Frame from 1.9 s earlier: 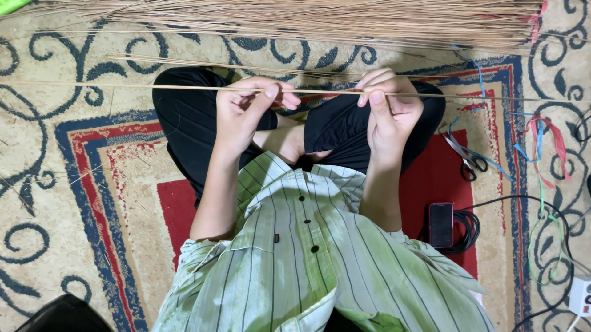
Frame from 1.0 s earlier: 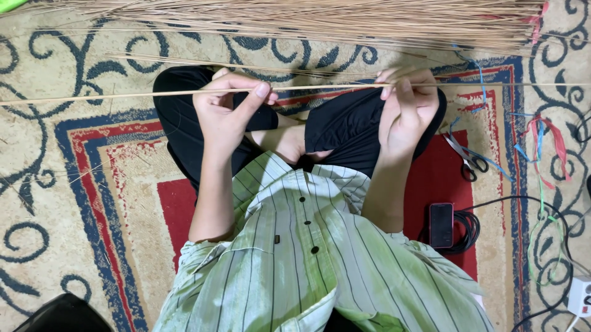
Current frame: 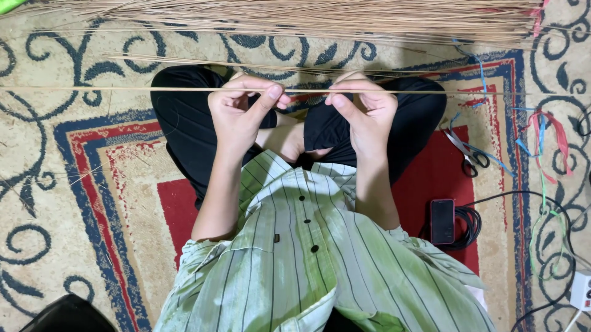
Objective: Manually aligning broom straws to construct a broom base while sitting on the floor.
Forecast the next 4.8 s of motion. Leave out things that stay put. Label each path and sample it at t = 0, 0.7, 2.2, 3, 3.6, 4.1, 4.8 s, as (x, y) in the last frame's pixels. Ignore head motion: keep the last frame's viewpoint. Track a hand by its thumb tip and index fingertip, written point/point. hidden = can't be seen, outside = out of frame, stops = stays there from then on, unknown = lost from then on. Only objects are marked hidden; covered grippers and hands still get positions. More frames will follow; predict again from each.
right hand: (331, 97)/(330, 89) (322, 100)/(323, 102) (350, 88)/(345, 88) (338, 96)/(335, 88) (341, 93)/(337, 95) (324, 104)/(321, 106) (331, 95)/(331, 93)

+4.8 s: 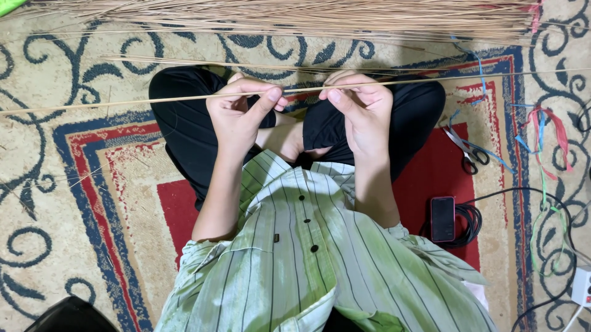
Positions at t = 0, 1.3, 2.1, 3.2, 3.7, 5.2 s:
long thin tan broom straw: (300, 89) (300, 83) (299, 82) (300, 82) (299, 83) (346, 81)
left hand: (284, 93)/(282, 88) (274, 78)/(277, 81) (277, 81)/(281, 80) (280, 81)/(282, 80) (282, 82)/(284, 81) (274, 88)/(286, 81)
right hand: (329, 94)/(328, 92) (355, 80)/(357, 79) (360, 78)/(354, 78) (358, 77)/(348, 79) (355, 77)/(345, 78) (438, 70)/(450, 68)

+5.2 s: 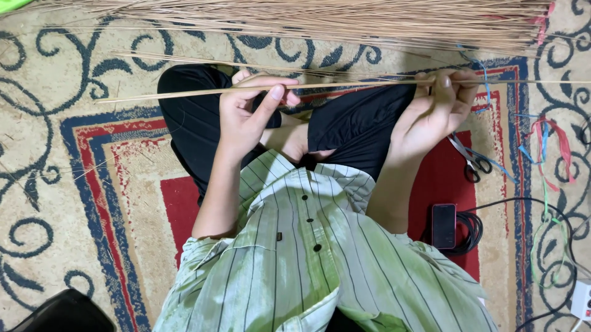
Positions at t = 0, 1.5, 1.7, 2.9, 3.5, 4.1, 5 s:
long thin tan broom straw: (356, 84) (367, 98) (366, 101) (368, 101) (363, 97) (362, 95) (349, 93)
left hand: (285, 88)/(297, 81) (310, 103)/(309, 94) (310, 107)/(304, 94) (308, 104)/(303, 96) (303, 103)/(303, 98) (314, 104)/(309, 95) (299, 96)/(292, 91)
right hand: (446, 77)/(458, 75) (373, 98)/(382, 98) (370, 100)/(380, 100) (365, 98)/(373, 100) (371, 94)/(376, 95) (370, 94)/(376, 92) (386, 91)/(383, 92)

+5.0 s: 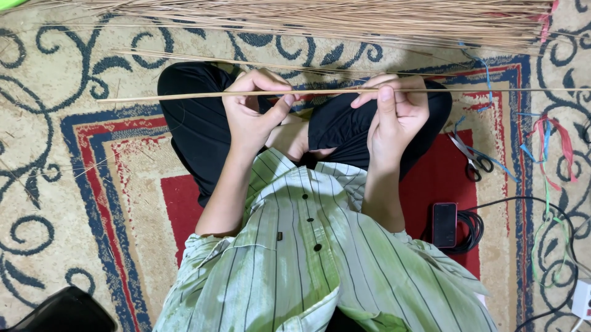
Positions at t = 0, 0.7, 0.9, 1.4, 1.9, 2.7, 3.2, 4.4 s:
long thin tan broom straw: (349, 90) (349, 96) (347, 95) (337, 102) (337, 103) (334, 101) (331, 94) (324, 95)
left hand: (299, 94)/(292, 89) (294, 95)/(284, 96) (290, 95)/(282, 95) (299, 109)/(295, 97) (301, 112)/(296, 108) (309, 123)/(296, 118) (273, 84)/(272, 93) (293, 100)/(287, 99)
right hand: (386, 88)/(383, 89) (382, 90)/(380, 93) (382, 90)/(380, 93) (376, 100)/(374, 101) (376, 102)/(373, 101) (376, 103)/(368, 105) (381, 98)/(378, 94) (381, 99)/(376, 99)

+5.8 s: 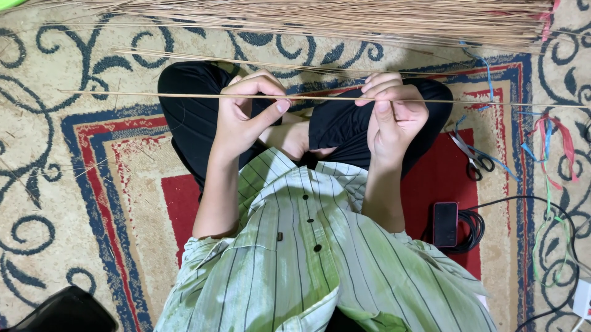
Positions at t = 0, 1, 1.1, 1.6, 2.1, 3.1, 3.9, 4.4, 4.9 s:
long thin tan broom straw: (329, 98) (333, 98) (332, 97) (327, 96) (327, 90) (335, 91) (340, 104) (347, 99) (367, 85)
left hand: (292, 103)/(289, 105) (301, 108)/(297, 97) (297, 102)/(292, 100) (295, 101)/(290, 101) (290, 96)/(284, 93) (289, 92)/(292, 88) (296, 104)/(291, 104) (303, 110)/(296, 105) (272, 94)/(270, 85)
right hand: (380, 100)/(376, 101) (383, 99)/(379, 101) (383, 98)/(379, 99) (379, 97)/(376, 99) (384, 95)/(380, 96) (395, 95)/(384, 95) (383, 111)/(371, 112) (398, 102)/(387, 103) (452, 78)/(441, 78)

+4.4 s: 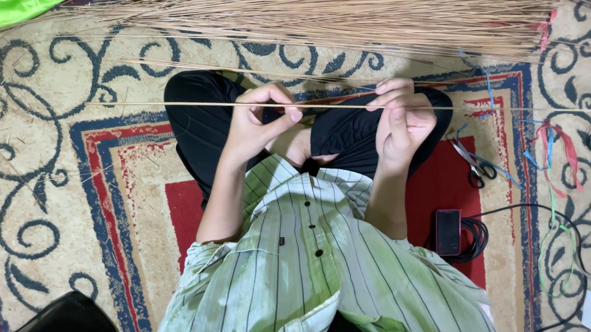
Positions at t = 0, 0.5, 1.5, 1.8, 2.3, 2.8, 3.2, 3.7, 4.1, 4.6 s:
long thin tan broom straw: (347, 106) (367, 92) (422, 88) (423, 88) (423, 90) (424, 91) (422, 92) (418, 88) (418, 87) (421, 92)
left hand: (304, 116)/(298, 112) (274, 101)/(273, 93) (261, 85)/(280, 98) (249, 81)/(281, 87) (270, 101)/(285, 90) (263, 90)/(267, 81) (256, 79)/(256, 75) (244, 78)/(249, 67) (269, 86)/(271, 76) (259, 82)/(266, 74)
right hand: (397, 109)/(387, 109) (450, 86)/(439, 86) (450, 85)/(439, 89) (450, 85)/(440, 88) (453, 84)/(439, 86) (451, 86)/(439, 91) (443, 86)/(432, 91) (434, 84)/(423, 93) (432, 83)/(423, 94) (444, 88)/(430, 88)

